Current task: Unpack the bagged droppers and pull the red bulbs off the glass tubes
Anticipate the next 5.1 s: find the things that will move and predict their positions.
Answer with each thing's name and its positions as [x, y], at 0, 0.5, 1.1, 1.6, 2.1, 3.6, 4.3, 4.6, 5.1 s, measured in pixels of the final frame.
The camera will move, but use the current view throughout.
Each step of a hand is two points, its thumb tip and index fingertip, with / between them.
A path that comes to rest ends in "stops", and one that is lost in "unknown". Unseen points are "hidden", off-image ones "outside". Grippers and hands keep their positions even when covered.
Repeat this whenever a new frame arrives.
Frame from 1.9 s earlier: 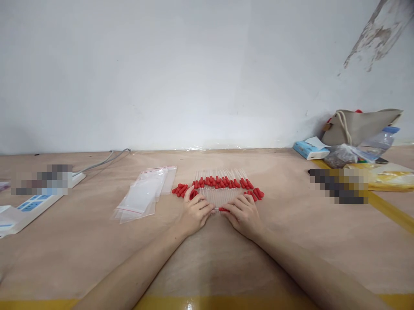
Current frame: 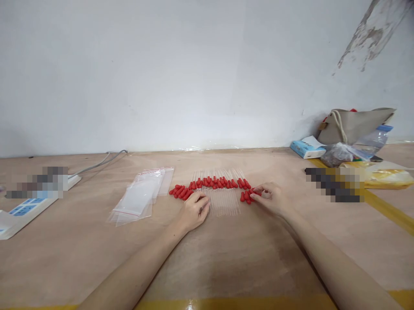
red rubber bulb: hidden [247, 184] [246, 180] [223, 204] [219, 211] [254, 185] [251, 191] hidden hidden
clear glass dropper tube: hidden [243, 175] [239, 173] [213, 203] [211, 211] [210, 194] [210, 203] hidden hidden
red rubber bulb: hidden hidden hidden hidden hidden hidden [246, 185] [246, 182] [240, 177]
clear glass dropper tube: hidden hidden hidden hidden hidden hidden [242, 176] [241, 174] [232, 170]
left hand: [209, 204]/[212, 200] [214, 215]/[215, 199] [211, 215]/[213, 197] [208, 209]/[215, 198] [211, 212]/[215, 211] [207, 199]/[213, 200] [221, 219]/[217, 203] [220, 220]/[215, 198] [204, 201]/[205, 193]
right hand: [253, 194]/[254, 192] [253, 183]/[252, 184] [248, 177]/[250, 186] [229, 204]/[227, 205] [225, 211]/[222, 210] [257, 187]/[258, 186] [253, 190]/[254, 192] [244, 180]/[247, 181] [241, 178]/[243, 183]

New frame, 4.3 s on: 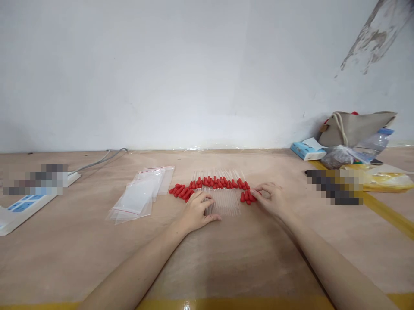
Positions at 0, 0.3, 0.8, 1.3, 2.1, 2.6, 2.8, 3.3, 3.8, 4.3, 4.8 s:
red rubber bulb: [246, 185] [246, 183] [240, 178] [221, 207] [239, 196] [256, 183] [254, 186] [256, 192] hidden hidden hidden
clear glass dropper tube: [242, 177] [241, 174] [232, 170] [213, 208] [205, 202] [210, 192] [212, 198] hidden hidden hidden hidden
red rubber bulb: hidden hidden hidden hidden hidden hidden hidden [242, 185] [242, 185] [243, 175] [223, 209]
clear glass dropper tube: hidden hidden hidden hidden hidden hidden hidden hidden hidden [238, 165] [216, 210]
left hand: [221, 219]/[217, 203] [219, 220]/[215, 198] [204, 201]/[205, 192] [215, 209]/[216, 207] [199, 204]/[202, 200] [206, 198]/[213, 196] [211, 202]/[216, 202] [220, 214]/[217, 201] [217, 217]/[220, 204] [214, 215]/[216, 198] [214, 211]/[219, 207]
right hand: [253, 191]/[254, 193] [244, 181]/[247, 182] [241, 178]/[243, 183] [225, 210]/[225, 207] [243, 199]/[238, 193] [260, 186]/[263, 185] [257, 189]/[259, 188] [258, 182]/[258, 186] [242, 176]/[249, 180] [244, 176]/[244, 176] [226, 212]/[225, 210]

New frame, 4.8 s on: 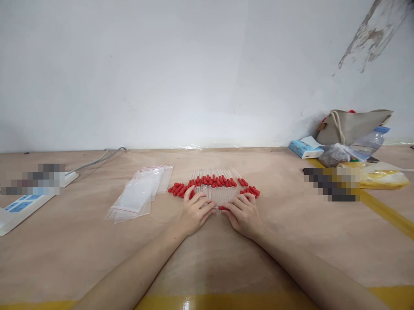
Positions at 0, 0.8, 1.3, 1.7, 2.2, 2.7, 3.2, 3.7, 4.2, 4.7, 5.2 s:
red rubber bulb: [222, 208] [233, 200] [258, 183] [253, 189] [254, 190] hidden hidden hidden hidden hidden hidden
clear glass dropper tube: [215, 208] [207, 200] [211, 193] [216, 199] hidden hidden hidden hidden hidden hidden hidden
red rubber bulb: [241, 183] [241, 183] [241, 183] [241, 183] [241, 183] [233, 192] [223, 204] [221, 209] [249, 181] [255, 184] [256, 189]
clear glass dropper tube: [235, 174] [235, 174] [235, 174] [235, 174] [235, 174] [227, 186] [214, 204] [214, 210] [208, 191] [215, 197] hidden
left hand: [213, 209]/[218, 205] [199, 203]/[205, 196] [210, 196]/[216, 194] [220, 209]/[220, 193] [222, 217]/[221, 199] [206, 197]/[205, 197] [210, 204]/[213, 197] [209, 207]/[212, 208] [202, 200]/[211, 189] [214, 200]/[219, 200] [223, 215]/[222, 202]
right hand: [225, 210]/[223, 208] [240, 202]/[234, 196] [261, 186]/[262, 184] [253, 191]/[255, 190] [253, 180]/[254, 183] unknown

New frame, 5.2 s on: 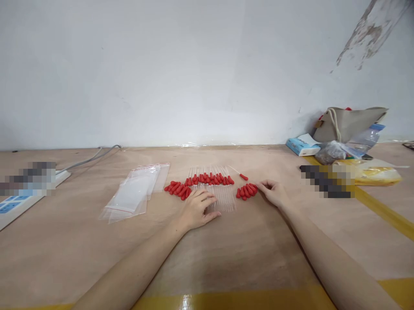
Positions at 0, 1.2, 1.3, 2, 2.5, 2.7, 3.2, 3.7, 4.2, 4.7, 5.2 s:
red rubber bulb: [244, 177] [221, 191] [215, 202] [215, 210] [236, 186] [256, 172] [253, 179] [247, 183] hidden hidden hidden
clear glass dropper tube: [234, 170] [210, 189] [206, 201] [208, 210] [196, 187] [198, 184] [203, 196] hidden hidden hidden hidden
red rubber bulb: hidden hidden hidden hidden hidden [231, 181] [231, 181] [231, 181] [231, 181] [231, 180] [216, 202]
clear glass dropper tube: hidden hidden hidden hidden hidden hidden hidden [227, 172] [227, 172] [226, 170] [207, 202]
left hand: [220, 214]/[219, 201] [202, 194]/[203, 182] [203, 199]/[208, 193] [203, 210]/[206, 209] [192, 198]/[198, 188] [192, 195]/[198, 184] [204, 203]/[206, 196] [206, 208]/[207, 195] [205, 211]/[205, 193] [204, 210]/[204, 189] [201, 205]/[208, 200]
right hand: [256, 184]/[257, 187] [224, 191]/[221, 185] [219, 202]/[215, 198] [221, 208]/[218, 210] [242, 190]/[237, 184] [258, 177]/[256, 173] [253, 181]/[254, 181] [249, 179]/[248, 182] [238, 174]/[241, 178] [234, 171]/[235, 175] [221, 203]/[218, 202]

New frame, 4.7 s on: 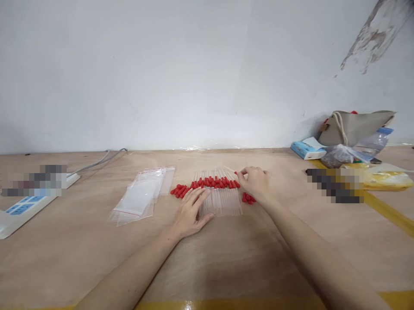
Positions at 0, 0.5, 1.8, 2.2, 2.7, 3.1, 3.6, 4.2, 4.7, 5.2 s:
red rubber bulb: [237, 183] [222, 205] [222, 216] [241, 190] [245, 170] [246, 182] hidden hidden [243, 168] [243, 168]
clear glass dropper tube: [231, 173] [213, 205] [214, 216] [198, 197] [207, 194] [213, 201] hidden hidden hidden hidden
red rubber bulb: hidden hidden hidden hidden [237, 185] [237, 185] [237, 185] [237, 177] [221, 205] [235, 200]
clear glass dropper tube: hidden hidden hidden hidden hidden hidden [232, 176] [232, 170] [214, 205] [198, 197]
left hand: [210, 214]/[210, 192] [208, 208]/[214, 203] [210, 214]/[214, 214] [189, 203]/[196, 194] [204, 200]/[210, 197] [216, 209]/[217, 203] [197, 194]/[201, 191] [197, 194]/[200, 190] [209, 206]/[213, 203] [196, 201]/[199, 201]
right hand: [239, 174]/[240, 179] [227, 207]/[224, 205] [226, 217]/[228, 220] [246, 193]/[240, 186] [247, 172]/[248, 172] [243, 185]/[247, 186] [242, 182]/[245, 185] [237, 176]/[240, 184] [226, 206]/[222, 203] [236, 203]/[235, 203]

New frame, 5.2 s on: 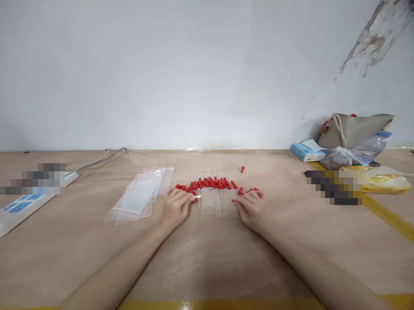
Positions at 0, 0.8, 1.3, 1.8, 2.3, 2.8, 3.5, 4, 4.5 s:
red rubber bulb: [234, 201] [247, 180] hidden hidden hidden hidden hidden hidden hidden
red rubber bulb: [234, 185] [234, 185] [234, 185] [229, 196] [222, 209] [221, 213] [238, 186] [241, 179] [242, 184]
clear glass dropper tube: hidden [229, 176] [229, 176] [223, 190] [214, 210] [214, 213] [211, 191] [223, 198] hidden
left hand: [195, 202]/[198, 202] [196, 200]/[204, 195] [206, 211]/[209, 199] [195, 198]/[198, 189] [210, 211]/[214, 208] [208, 212]/[212, 211] [204, 203]/[213, 194] [223, 203]/[228, 204] [233, 221]/[233, 202]
right hand: [236, 204]/[234, 204] [250, 183]/[250, 183] [242, 177]/[245, 182] unknown

